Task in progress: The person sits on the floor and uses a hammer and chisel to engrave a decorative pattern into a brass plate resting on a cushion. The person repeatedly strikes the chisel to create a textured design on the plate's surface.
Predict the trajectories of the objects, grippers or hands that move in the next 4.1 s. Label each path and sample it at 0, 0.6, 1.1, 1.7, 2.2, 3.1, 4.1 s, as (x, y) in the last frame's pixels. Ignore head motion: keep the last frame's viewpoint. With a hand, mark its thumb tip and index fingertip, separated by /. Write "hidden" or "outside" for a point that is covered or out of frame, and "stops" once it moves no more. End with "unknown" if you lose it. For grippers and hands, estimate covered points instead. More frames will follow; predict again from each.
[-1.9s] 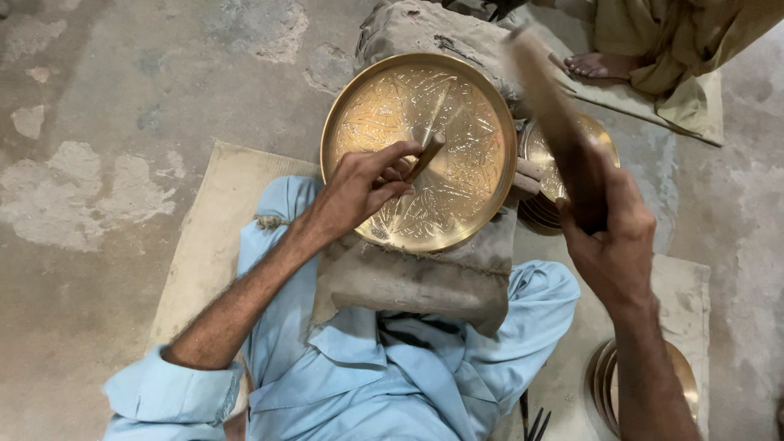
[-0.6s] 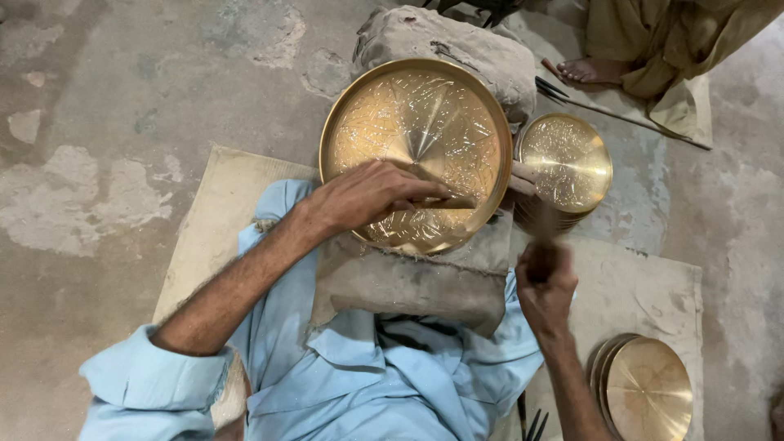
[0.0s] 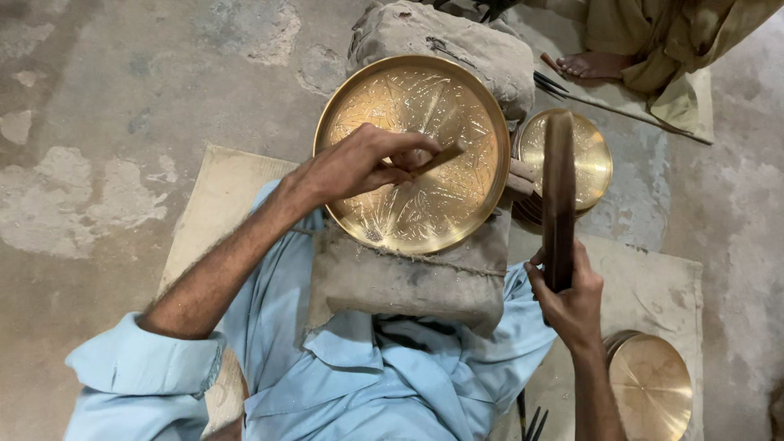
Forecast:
wooden mallet stick: (559, 198) (542, 219) (519, 185) (511, 145) (515, 169) (552, 197) (546, 261)
small engraving chisel: (434, 162) (445, 182) (434, 165) (419, 151) (425, 156) (443, 177) (440, 203)
left hand: (412, 180)/(439, 151) (412, 191)/(450, 172) (410, 180)/(438, 145) (405, 176)/(419, 140) (406, 180)/(427, 139) (415, 189)/(449, 165) (417, 190)/(453, 190)
right hand: (529, 265)/(558, 227) (520, 263)/(546, 240) (533, 248)/(556, 209) (544, 232)/(559, 178) (534, 245)/(556, 197) (524, 255)/(546, 230) (522, 283)/(540, 265)

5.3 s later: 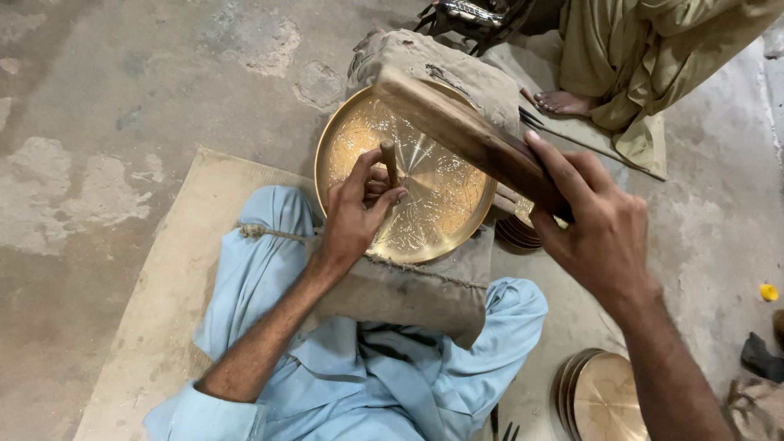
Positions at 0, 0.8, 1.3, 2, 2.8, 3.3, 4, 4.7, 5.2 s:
wooden mallet stick: (496, 151) (509, 134) (527, 144) (529, 139) (504, 244) (511, 235) (526, 192) (507, 98) (485, 93)
small engraving chisel: (391, 167) (403, 168) (428, 172) (422, 174) (450, 220) (450, 213) (402, 160) (399, 160) (396, 164)
left hand: (401, 192)/(388, 159) (407, 194)/(401, 158) (412, 199)/(429, 160) (409, 201)/(419, 164) (432, 214)/(463, 213) (426, 209)/(461, 204) (402, 191)/(402, 153) (400, 188)/(396, 147) (401, 191)/(396, 157)
right hand: (540, 206)/(535, 140) (544, 171)/(527, 110) (552, 217)/(552, 145) (549, 219)/(554, 146) (520, 281)/(545, 252) (517, 281)/(543, 248) (539, 246)/(557, 198) (556, 161)/(535, 103) (540, 150)/(517, 92)

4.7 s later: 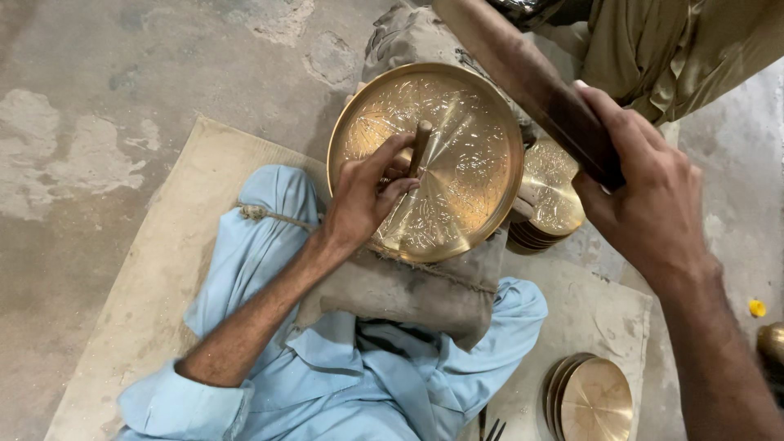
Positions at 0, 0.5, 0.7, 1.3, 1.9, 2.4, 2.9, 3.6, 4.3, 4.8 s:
wooden mallet stick: (545, 96) (523, 88) (538, 117) (511, 94) (550, 149) (561, 145) (561, 133) (559, 158) (548, 153) (539, 136)
small engraving chisel: (418, 149) (413, 153) (409, 154) (396, 160) (442, 162) (446, 162) (442, 162) (430, 157) (424, 156) (410, 158)
left hand: (415, 180)/(416, 136) (415, 182)/(414, 145) (412, 183)/(406, 143) (411, 185)/(394, 153) (423, 187)/(440, 151) (426, 186)/(449, 144) (420, 190)/(437, 150) (415, 185)/(430, 145) (408, 190)/(419, 143) (400, 185)/(405, 148)
right hand: (587, 170)/(577, 105) (572, 156)/(560, 91) (574, 143)/(548, 87) (574, 151)/(545, 89) (589, 208)/(585, 140) (590, 209)/(597, 144) (588, 196)/(596, 135) (583, 187)/(572, 127) (570, 176)/(554, 114) (557, 159)/(537, 87)

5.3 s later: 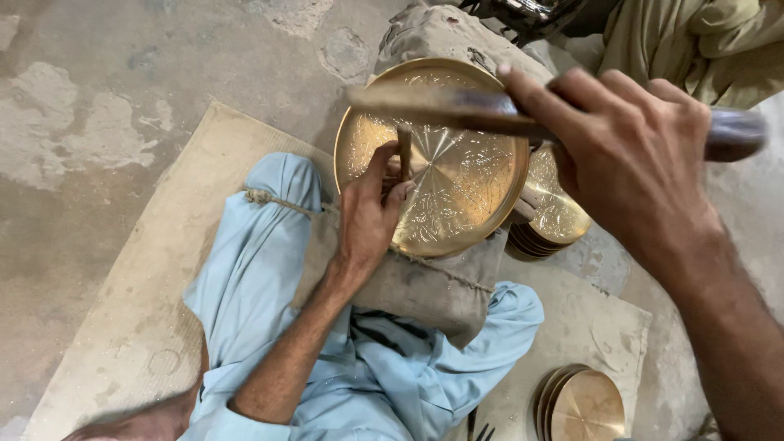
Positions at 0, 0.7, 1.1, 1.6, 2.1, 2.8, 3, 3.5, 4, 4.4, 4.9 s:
wooden mallet stick: (551, 116) (504, 115) (553, 133) (506, 116) (526, 124) (562, 154) (573, 164) (560, 191) (528, 210) (547, 182) (563, 153)
small engraving chisel: (405, 156) (385, 173) (383, 175) (383, 173) (388, 167) (420, 156) (430, 156) (455, 173) (466, 192) (441, 157) (446, 160)
left hand: (408, 182)/(398, 147) (407, 187)/(385, 172) (403, 183)/(384, 167) (404, 184)/(375, 158) (405, 181)/(386, 154) (423, 187)/(421, 149) (422, 191)/(425, 150) (430, 199)/(455, 162) (437, 200)/(470, 186) (423, 185)/(443, 146) (426, 186)/(445, 145)
right hand: (552, 132)/(521, 79) (524, 130)/(478, 75) (564, 139)/(508, 101) (545, 128)/(497, 75) (552, 136)/(505, 90) (587, 171)/(558, 118) (587, 174)/(557, 126) (575, 216)/(572, 166) (547, 252)/(561, 214) (564, 241)/(581, 187) (589, 199)/(599, 141)

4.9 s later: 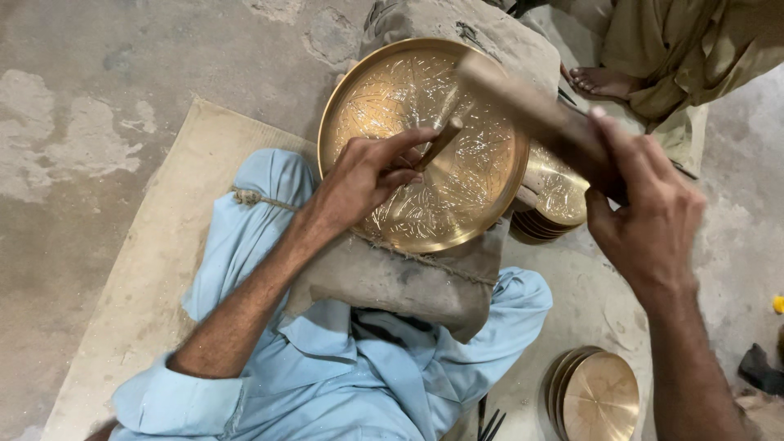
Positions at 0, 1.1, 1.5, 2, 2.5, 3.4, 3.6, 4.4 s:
wooden mallet stick: (561, 132) (558, 167) (540, 129) (554, 146) (559, 154) (555, 158) (544, 175) (547, 138)
small engraving chisel: (437, 146) (401, 148) (399, 149) (420, 152) (443, 171) (414, 150) (421, 149) (421, 150)
left hand: (418, 174)/(435, 130) (407, 178)/(397, 138) (409, 183)/(399, 142) (414, 180)/(417, 138) (415, 194)/(446, 157) (406, 176)/(415, 140) (410, 183)/(418, 133) (405, 177)/(422, 136)
right hand: (590, 180)/(599, 117) (573, 200)/(570, 144) (575, 171)/(571, 108) (578, 187)/(570, 120) (576, 204)/(597, 153) (575, 213)/(589, 153) (574, 216)/(574, 161) (580, 187)/(583, 121)

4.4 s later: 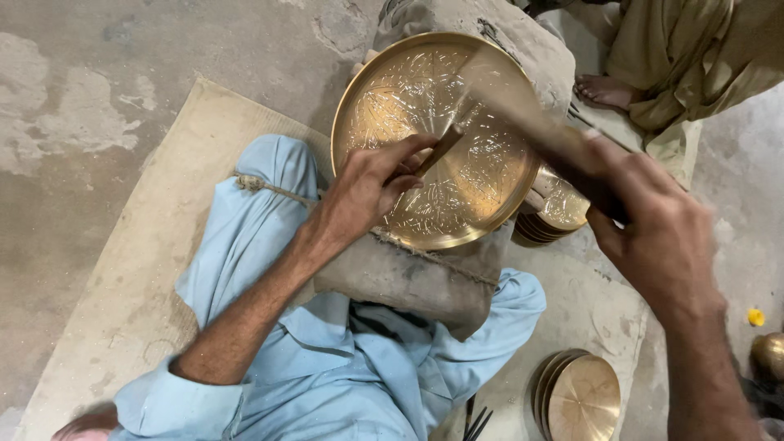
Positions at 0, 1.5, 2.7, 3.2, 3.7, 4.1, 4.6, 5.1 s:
wooden mallet stick: (566, 147) (503, 123) (570, 192) (568, 165) (566, 160) (564, 147) (569, 133) (566, 118)
small engraving chisel: (437, 152) (377, 171) (432, 156) (438, 157) (435, 157) (433, 162) (432, 162) (427, 157)
left hand: (418, 178)/(439, 138) (403, 186)/(377, 166) (415, 185)/(432, 141) (414, 184)/(434, 142) (416, 188)/(435, 147) (410, 186)/(433, 147) (412, 190)/(433, 147) (410, 186)/(421, 144)
right hand: (595, 198)/(605, 132) (557, 154)/(513, 92) (591, 224)/(588, 166) (597, 207)/(603, 147) (592, 208)/(596, 140) (585, 204)/(604, 135) (586, 201)/(601, 135) (585, 193)/(589, 125)

